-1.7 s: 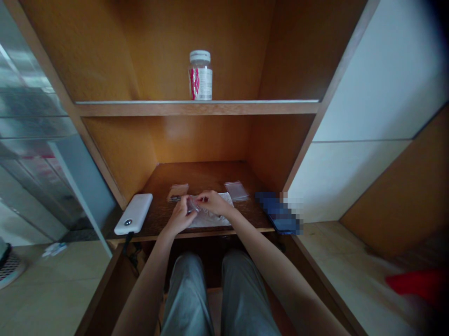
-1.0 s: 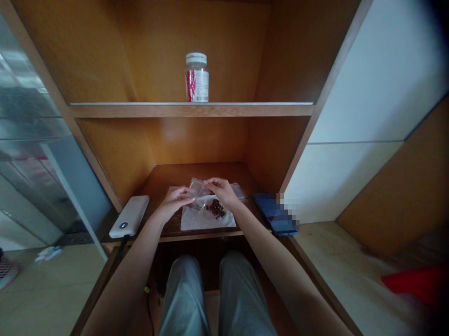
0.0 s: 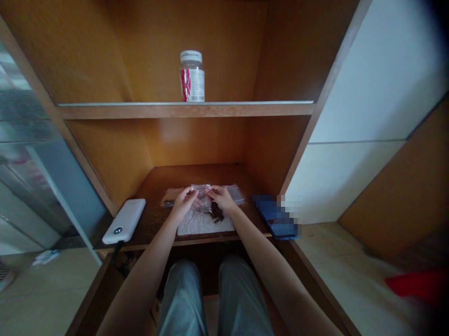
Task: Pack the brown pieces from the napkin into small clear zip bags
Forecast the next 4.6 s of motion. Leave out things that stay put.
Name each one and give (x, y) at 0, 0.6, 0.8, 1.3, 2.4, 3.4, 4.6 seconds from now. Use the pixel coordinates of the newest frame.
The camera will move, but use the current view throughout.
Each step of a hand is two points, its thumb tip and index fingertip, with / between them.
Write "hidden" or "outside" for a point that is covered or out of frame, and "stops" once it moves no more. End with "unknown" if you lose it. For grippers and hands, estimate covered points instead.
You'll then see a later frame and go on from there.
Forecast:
small clear zip bag: (201, 198) (200, 200) (200, 200) (201, 200) (202, 209) (202, 197) (172, 196)
left hand: (198, 192)/(198, 193) (196, 190)/(198, 193) (195, 190)/(199, 193) (194, 191)/(199, 193) (202, 199)/(201, 200) (198, 195)/(196, 186) (175, 195)/(171, 188)

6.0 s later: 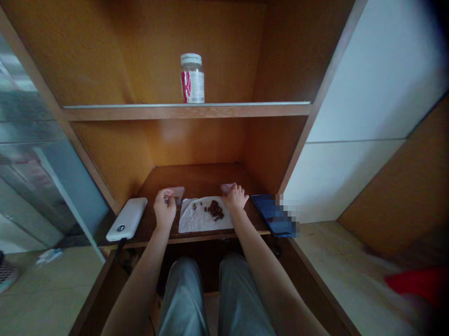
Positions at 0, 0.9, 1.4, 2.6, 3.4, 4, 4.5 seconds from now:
small clear zip bag: (229, 189) (227, 175) (195, 199) (194, 209) (195, 212) (196, 211) (191, 209)
left hand: (171, 198)/(173, 193) (167, 198)/(167, 192) (185, 197)/(177, 186) (191, 200)/(195, 205) (191, 206)/(191, 209) (193, 205)/(193, 209) (199, 217)/(194, 195)
right hand: (227, 193)/(234, 185) (232, 179)/(230, 178) (197, 208)/(200, 209) (195, 213)/(189, 208) (200, 206)/(199, 210) (196, 213)/(188, 203) (199, 213)/(192, 200)

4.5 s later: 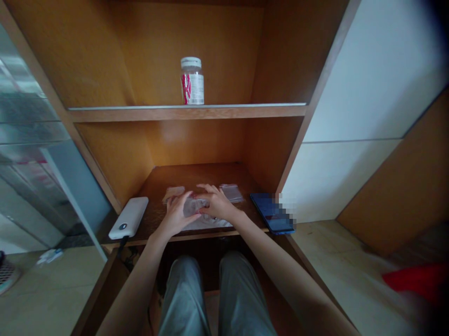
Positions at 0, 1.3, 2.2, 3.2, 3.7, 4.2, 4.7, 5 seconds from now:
small brown piece: hidden (214, 204) (204, 195) hidden hidden hidden hidden hidden
right hand: (200, 212)/(193, 199) (214, 206)/(213, 208) (205, 198)/(202, 197) unknown

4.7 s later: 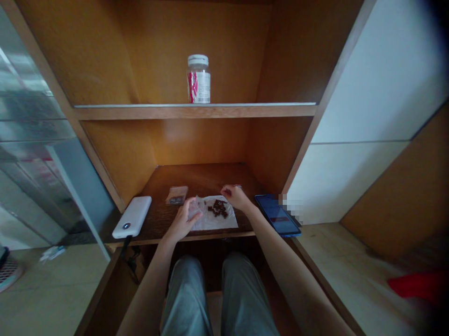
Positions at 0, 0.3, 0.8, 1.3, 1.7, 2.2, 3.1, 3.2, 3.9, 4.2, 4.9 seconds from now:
small brown piece: hidden hidden (224, 204) (205, 196) hidden hidden hidden hidden hidden hidden hidden
small brown piece: hidden hidden hidden hidden hidden hidden hidden (221, 210) (221, 200) (203, 198) hidden
right hand: (225, 193)/(221, 195) (227, 200)/(223, 202) (227, 203)/(224, 204) (206, 194)/(204, 194) (218, 192)/(214, 196) (225, 202)/(225, 202) (221, 202)/(221, 204) (221, 209)/(222, 208) (222, 198)/(220, 201) (204, 199)/(202, 200) unknown

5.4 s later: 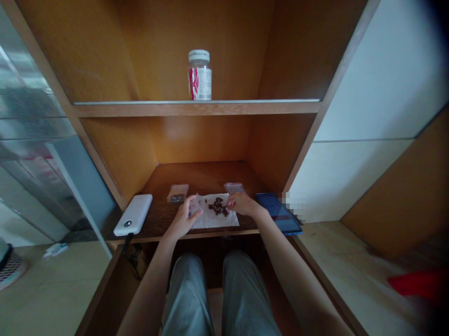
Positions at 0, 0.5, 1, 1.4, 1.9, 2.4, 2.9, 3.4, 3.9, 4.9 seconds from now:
small clear zip bag: (195, 206) (196, 206) (195, 205) (199, 198) (206, 196) (208, 194) (207, 199) (209, 201) (210, 202) (209, 208)
small brown piece: (227, 207) (205, 196) hidden hidden hidden hidden hidden hidden hidden hidden
left hand: (200, 212)/(197, 197) (201, 212)/(197, 197) (200, 209)/(195, 196) (203, 210)/(199, 194) (208, 203)/(208, 202) (207, 184)/(207, 186) (201, 189)/(204, 191) (203, 192)/(204, 192) (205, 193)/(205, 194) (208, 197)/(208, 196)
right hand: (231, 206)/(229, 209) (207, 196)/(204, 196) (199, 199)/(197, 203) (205, 191)/(205, 195) (211, 187)/(212, 189) (211, 187)/(210, 191) (215, 189)/(214, 193) (217, 190)/(218, 196) (215, 191)/(214, 193) (211, 197)/(209, 197)

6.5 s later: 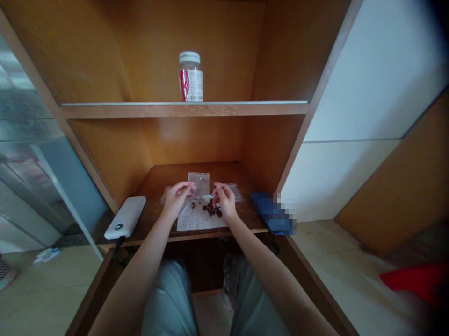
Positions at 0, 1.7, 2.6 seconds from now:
small clear zip bag: (199, 186) (172, 192) (172, 192)
left hand: (192, 188)/(193, 186) (176, 198)/(177, 195) (190, 206)/(190, 211)
right hand: (217, 187)/(214, 188) (229, 187)/(230, 183) (224, 187)/(231, 183)

